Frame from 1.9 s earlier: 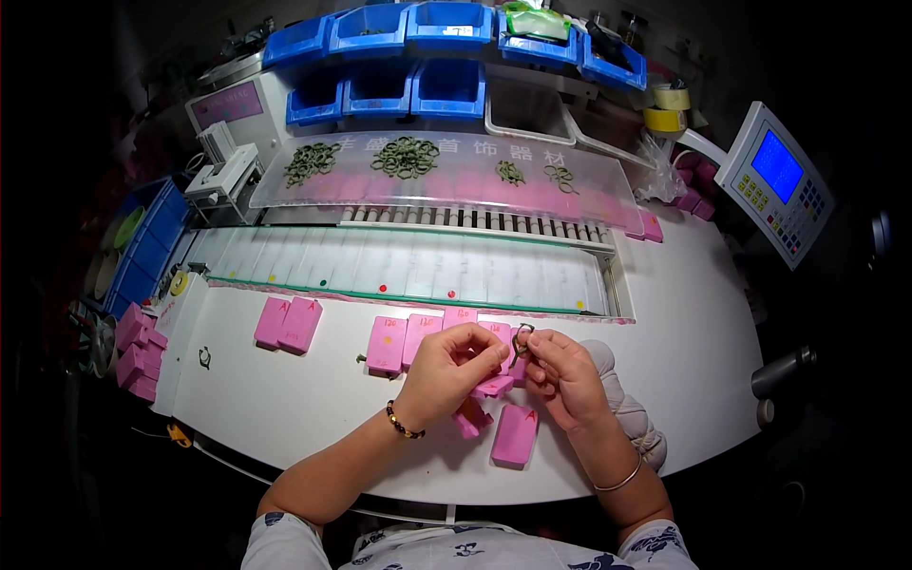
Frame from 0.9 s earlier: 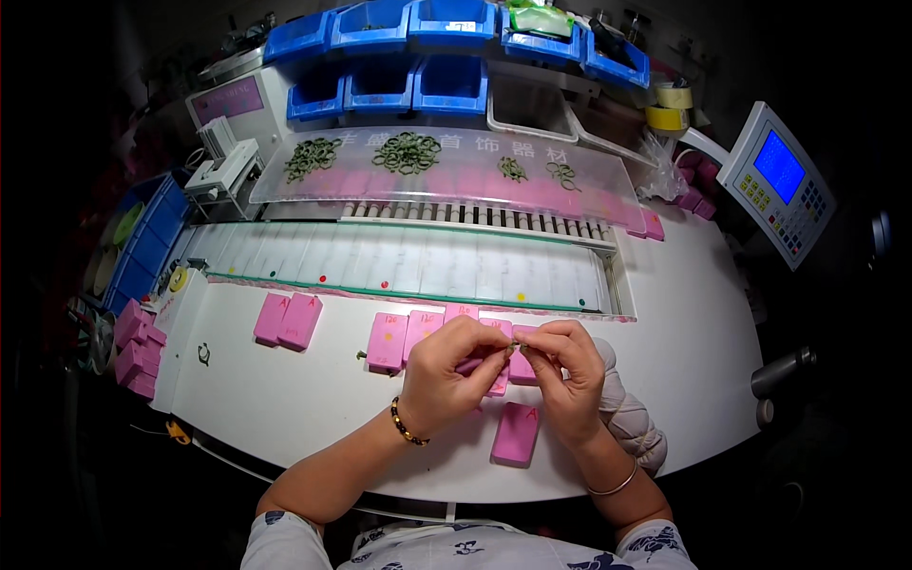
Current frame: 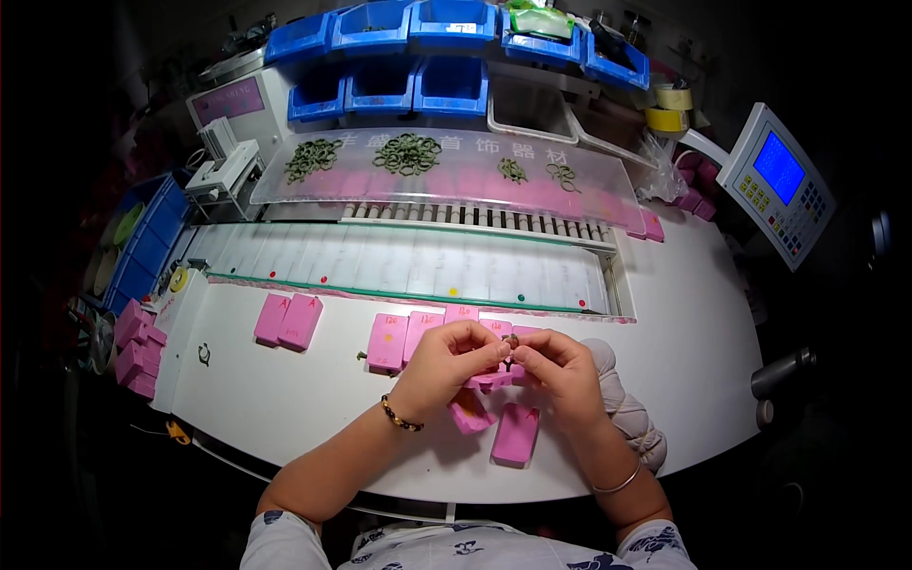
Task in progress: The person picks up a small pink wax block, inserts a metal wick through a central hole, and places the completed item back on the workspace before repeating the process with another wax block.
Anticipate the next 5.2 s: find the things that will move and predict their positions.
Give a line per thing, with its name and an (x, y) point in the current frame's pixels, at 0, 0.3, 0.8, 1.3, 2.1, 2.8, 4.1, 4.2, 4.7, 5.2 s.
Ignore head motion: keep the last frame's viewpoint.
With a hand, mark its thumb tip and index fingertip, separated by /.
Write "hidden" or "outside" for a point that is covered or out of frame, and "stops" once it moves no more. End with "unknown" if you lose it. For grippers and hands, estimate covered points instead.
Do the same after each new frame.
green wax ring: (509, 346) (509, 346) (512, 342) (516, 342) (515, 345) (516, 346) (529, 331) (533, 329) (520, 344) (518, 341)
pink rubber mold: (479, 399) (479, 400) (484, 402) (484, 402) (487, 393) (491, 383) (483, 399) (484, 405) (481, 415) (481, 398)
left hand: (500, 347)/(498, 349) (504, 347)/(503, 353) (510, 358)/(509, 350) (512, 358)/(511, 349) (510, 353)/(507, 339) (501, 354)/(504, 342) (502, 348)/(507, 345) (507, 351)/(511, 347) (505, 357)/(505, 370) (503, 357)/(502, 352)

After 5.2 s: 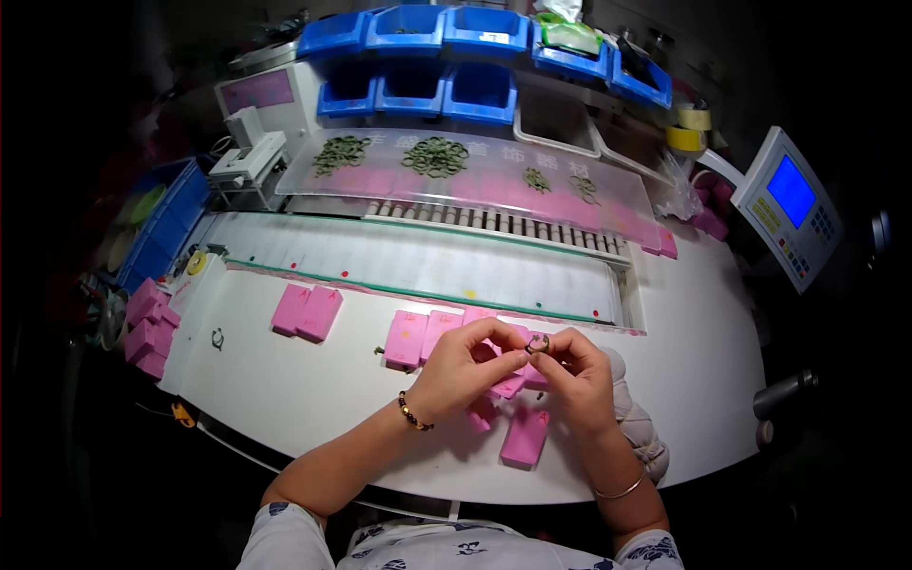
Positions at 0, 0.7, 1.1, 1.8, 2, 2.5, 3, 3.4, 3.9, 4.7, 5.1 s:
green wax ring: (536, 345) (216, 342) (203, 348) stops
pink rubber mold: (494, 399) (213, 375) (400, 384) (463, 391) (486, 402) (479, 406) (445, 348) (501, 392) (542, 428) (535, 432) (535, 432)
gray cloth powder bag: (633, 416) (633, 416) (633, 416) (633, 416) (611, 401) (564, 407) (620, 397) (636, 410) stops
pink rubber mold: (319, 313) (319, 313) (319, 313) (319, 313) (319, 313) (319, 313) (319, 313) (319, 313) (319, 310) (483, 437) (495, 399)
left hand: (519, 360)/(518, 355) (219, 333)/(217, 336) (374, 319)/(408, 334) (447, 327)/(500, 355) (469, 337)/(517, 360) (466, 352)/(509, 363) (410, 320)/(453, 336) (492, 385)/(498, 374) (334, 316)/(312, 295) (493, 476)/(517, 372) (507, 445)/(485, 397)
right hand: (534, 357)/(539, 354) (506, 397)/(502, 373) (452, 447)/(442, 402) (577, 409)/(581, 368) (607, 407)/(614, 352) (554, 433)/(545, 390) (621, 407)/(606, 365) (531, 414)/(537, 371) (548, 411)/(549, 401) (488, 465)/(490, 404) (533, 390)/(526, 347)

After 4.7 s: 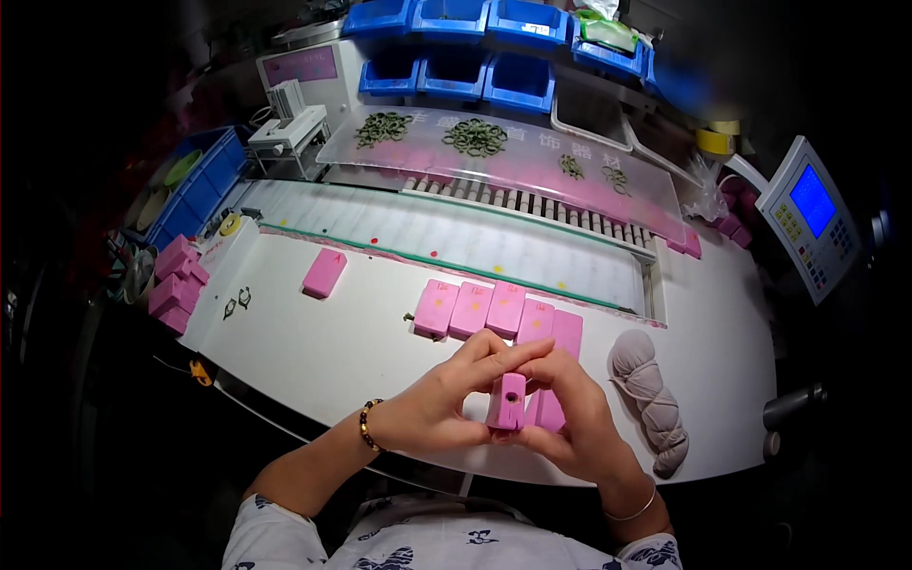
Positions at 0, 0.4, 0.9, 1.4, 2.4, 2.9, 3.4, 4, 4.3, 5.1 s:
pink rubber mold: (507, 402) (521, 366) (511, 414) (485, 418) (531, 376) (534, 365) (538, 370) (524, 351) (526, 357) (526, 362)
green wax ring: hidden (541, 349) (519, 370) (495, 391) (542, 319) (542, 316) (555, 352) (535, 324) (541, 329) (547, 327)
left hand: (512, 445)/(544, 340) (529, 414)/(512, 362) (519, 371)/(525, 362) (502, 354)/(482, 376) (546, 332)/(550, 316) (550, 327)/(549, 319) (541, 349)/(549, 337) (525, 324)/(527, 318) (532, 333)/(532, 327) (534, 334)/(535, 326)
right hand: (508, 433)/(517, 369) (558, 361)/(553, 320) (504, 426)/(517, 344) (517, 395)/(524, 375) (568, 327)/(571, 318) (566, 330)/(570, 323) (558, 344)/(552, 351) (552, 338)/(559, 318) (554, 341)/(555, 323) (556, 335)/(556, 331)

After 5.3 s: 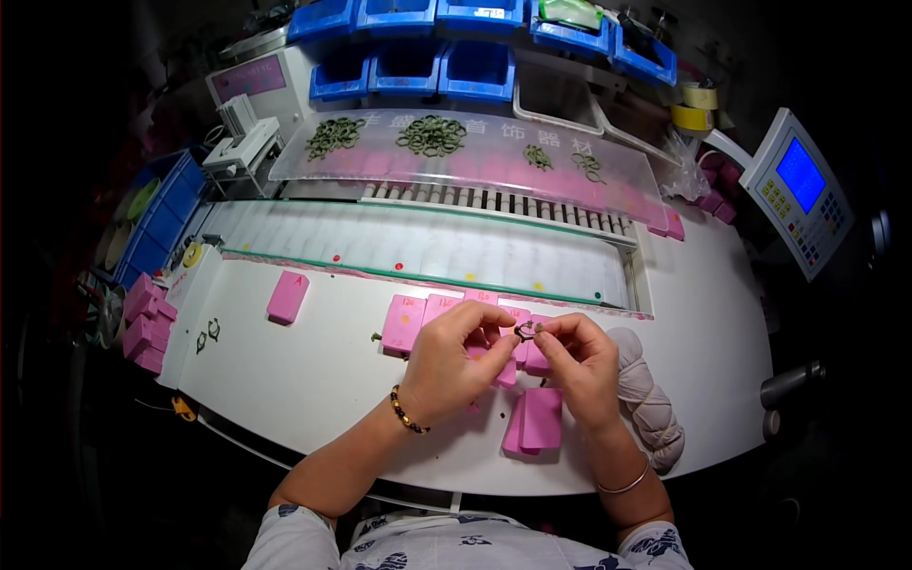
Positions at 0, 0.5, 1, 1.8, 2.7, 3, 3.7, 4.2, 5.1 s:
pink rubber mold: (499, 375) (496, 377) (492, 385) (487, 390) (489, 389) (490, 389) (499, 396) stops
left hand: (510, 339)/(506, 323) (511, 335)/(508, 324) (514, 340)/(509, 335) (512, 334)/(510, 339) (513, 336)/(512, 342) (514, 336)/(513, 340) (527, 360)/(522, 343) (528, 361)/(522, 348) (526, 360)/(522, 351)

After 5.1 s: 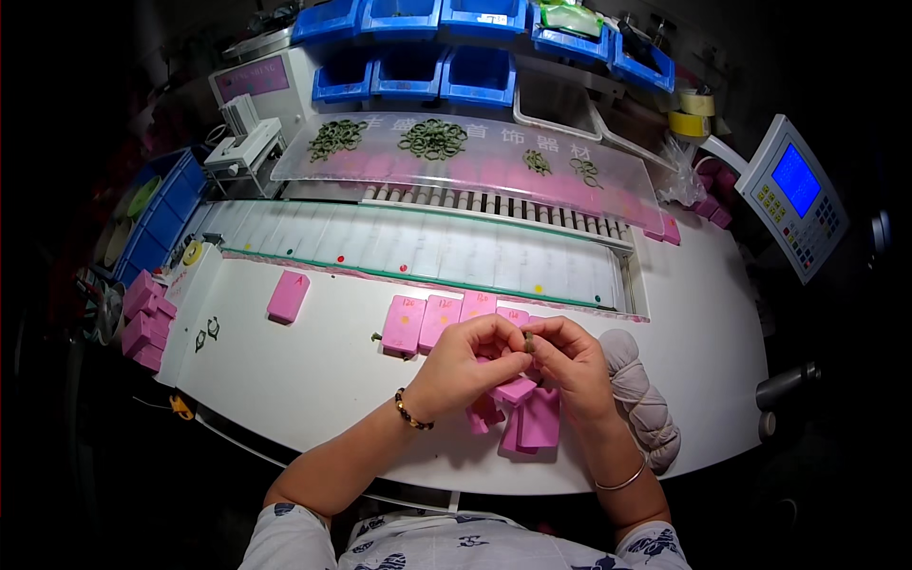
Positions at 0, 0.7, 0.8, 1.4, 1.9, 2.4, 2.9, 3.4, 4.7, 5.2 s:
pink rubber mold: (500, 398) (497, 392) (497, 392) (493, 389) (493, 396) (495, 393) (506, 376) stops
green wax ring: (529, 343) (525, 332) (526, 330) (541, 328) (539, 335) (532, 339) stops
left hand: (524, 359)/(520, 351) (514, 341)/(521, 334) (516, 343)/(525, 331) (512, 336)/(517, 329) (520, 340)/(519, 344) (518, 343)/(517, 337) (510, 345)/(513, 338) stops
right hand: (532, 340)/(526, 330) (528, 344)/(527, 331) (533, 340)/(531, 329) (554, 322)/(565, 309) (548, 330)/(554, 322) (541, 332)/(552, 324) (544, 340)/(560, 331) (543, 342)/(565, 331) (543, 343)/(559, 333) (542, 341)/(557, 330)

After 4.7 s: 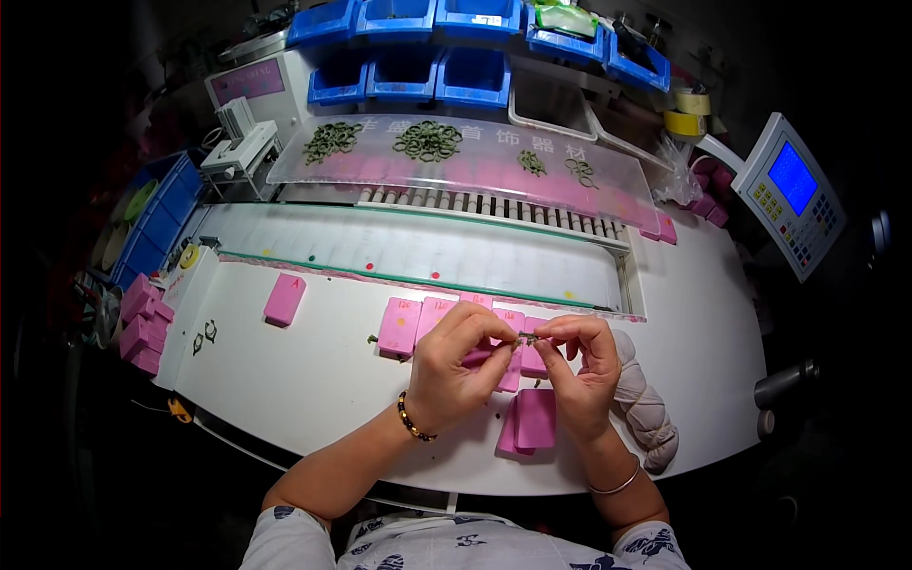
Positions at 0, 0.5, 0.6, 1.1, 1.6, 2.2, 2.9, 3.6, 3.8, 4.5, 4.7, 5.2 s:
gray cloth powder bag: (641, 400) (641, 400) (641, 400) (641, 400) (641, 400) (641, 400) (641, 400) (641, 400) (641, 400) (641, 354) (586, 400) (548, 424)
pink rubber mold: (503, 376) (502, 379) (499, 383) (491, 388) (485, 389) (479, 382) (219, 365) (510, 374) (490, 365) (498, 374) (509, 361) (478, 363)
green wax ring: (526, 336) (523, 336) (521, 336) (517, 340) (513, 342) (507, 339) (210, 334) (200, 344) stops
left hand: (504, 343)/(508, 336) (507, 344)/(505, 336) (507, 343)/(505, 336) (508, 340)/(503, 335) (505, 334)/(500, 336) (493, 329)/(494, 343) (216, 326)/(218, 331) (483, 322)/(528, 343) (472, 303)/(526, 337) (482, 313)/(523, 332) (483, 309)/(520, 321) (440, 316)/(480, 299)
right hand: (538, 344)/(555, 334) (538, 342)/(553, 331) (538, 342)/(552, 330) (533, 341)/(547, 327) (531, 344)/(544, 328) (525, 345)/(535, 331) (532, 343)/(541, 330) (508, 409)/(490, 383) (495, 422)/(478, 403) (636, 362)/(654, 303) (548, 408)/(522, 371) (522, 437)/(490, 405)

